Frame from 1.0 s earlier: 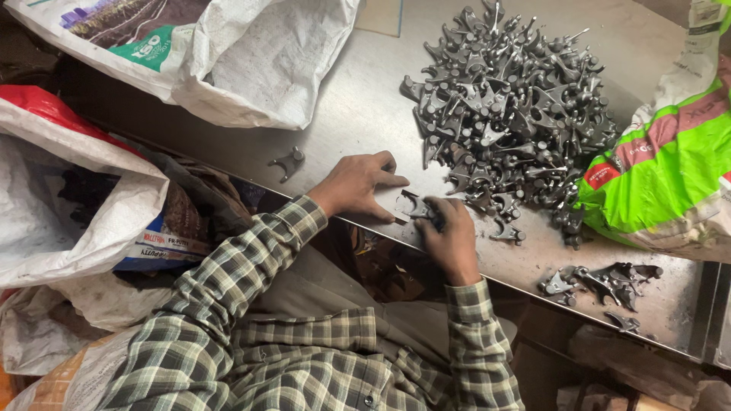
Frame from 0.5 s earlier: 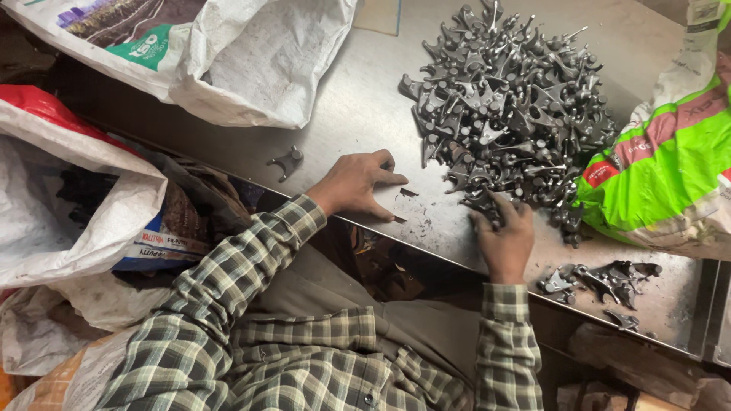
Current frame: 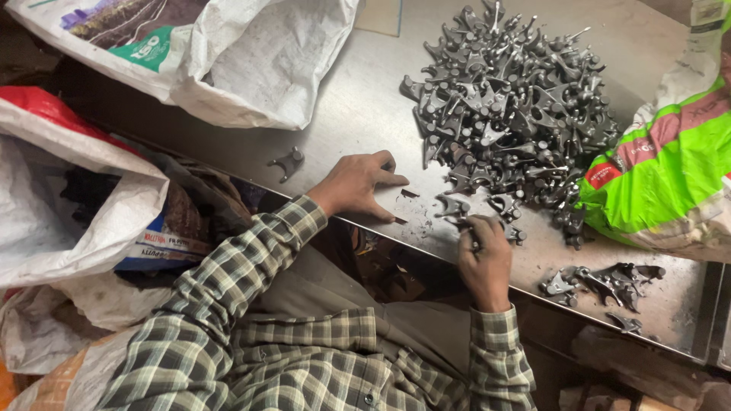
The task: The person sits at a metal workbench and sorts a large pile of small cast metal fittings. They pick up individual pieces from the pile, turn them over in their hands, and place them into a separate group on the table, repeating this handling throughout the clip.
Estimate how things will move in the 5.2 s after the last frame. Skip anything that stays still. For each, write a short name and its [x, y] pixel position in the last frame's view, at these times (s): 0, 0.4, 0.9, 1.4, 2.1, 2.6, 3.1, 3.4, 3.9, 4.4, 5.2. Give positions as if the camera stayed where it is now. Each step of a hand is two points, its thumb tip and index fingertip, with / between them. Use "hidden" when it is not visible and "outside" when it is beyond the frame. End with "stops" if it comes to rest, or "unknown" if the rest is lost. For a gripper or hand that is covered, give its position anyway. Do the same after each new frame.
small cast metal fork: [468, 226] [430, 214] [418, 209] [502, 225] [468, 219] [447, 215] [455, 110] [242, 47] stops
small cast metal fork: [452, 209] [452, 209] [452, 209] [452, 209] [420, 208] [419, 208] [422, 206] [422, 206] [457, 192] [252, 139] [252, 139]
small cast metal fork: [288, 163] [288, 163] [288, 163] [288, 163] [288, 163] [288, 163] [288, 163] [288, 163] [288, 163] [288, 163] [264, 171]
small cast metal fork: [514, 236] [514, 236] [514, 236] [514, 236] [514, 236] [514, 236] [514, 236] [514, 236] [514, 236] [506, 238] [495, 240]
left hand: [391, 219]/[405, 183] [391, 220]/[405, 183] [391, 219]/[406, 182] [392, 221]/[406, 184] [392, 220]/[405, 182] [393, 220]/[407, 182] [393, 219]/[407, 181] [395, 219]/[408, 182] [393, 216]/[406, 180] [395, 219]/[408, 180] [342, 195]/[313, 143]
right hand: [463, 230]/[462, 219] [432, 222]/[439, 205] [419, 217]/[425, 197] [472, 216]/[478, 208] [424, 217]/[434, 203] [431, 210]/[437, 201] [473, 127]/[476, 91] [425, 216]/[439, 191] [439, 196]/[448, 177] [478, 196]/[488, 180] [494, 246]/[506, 230]

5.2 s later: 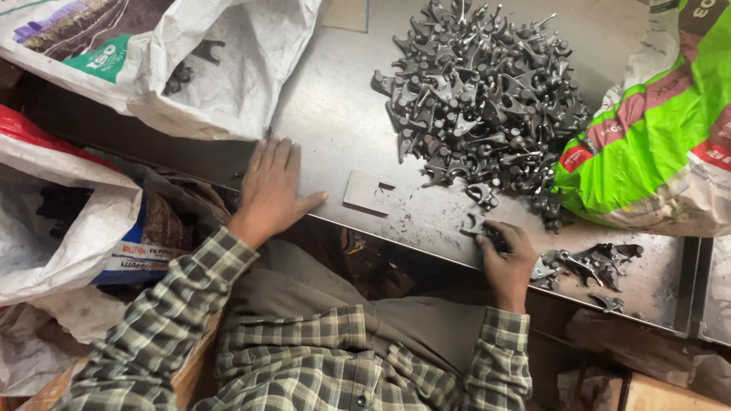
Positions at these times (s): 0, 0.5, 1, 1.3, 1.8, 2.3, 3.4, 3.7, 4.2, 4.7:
small cast metal fork: [242, 175] [225, 170] [205, 165] stops
small cast metal fork: [480, 229] [471, 225] [409, 207] [403, 206] hidden hidden hidden hidden hidden hidden
small cast metal fork: [482, 196] [482, 196] [482, 196] [482, 196] [461, 202] [442, 208] [465, 217] hidden hidden hidden
small cast metal fork: [436, 175] [436, 175] [436, 175] [436, 175] [436, 175] [436, 175] [436, 175] [438, 173] [431, 214] [409, 207]
left hand: [325, 195]/[293, 145] [276, 186]/[258, 168] [375, 218]/[383, 175] [379, 220]/[389, 179] [381, 221]/[389, 180] [382, 225]/[389, 184] [384, 222]/[396, 184] stops
right hand: [480, 236]/[490, 219] [466, 234]/[478, 217] [412, 215]/[418, 200] [415, 214]/[421, 198] [442, 191]/[447, 171] [435, 218]/[443, 196] [455, 206]/[456, 194] [448, 183]/[438, 160] [433, 221]/[438, 202] [413, 217]/[420, 201]

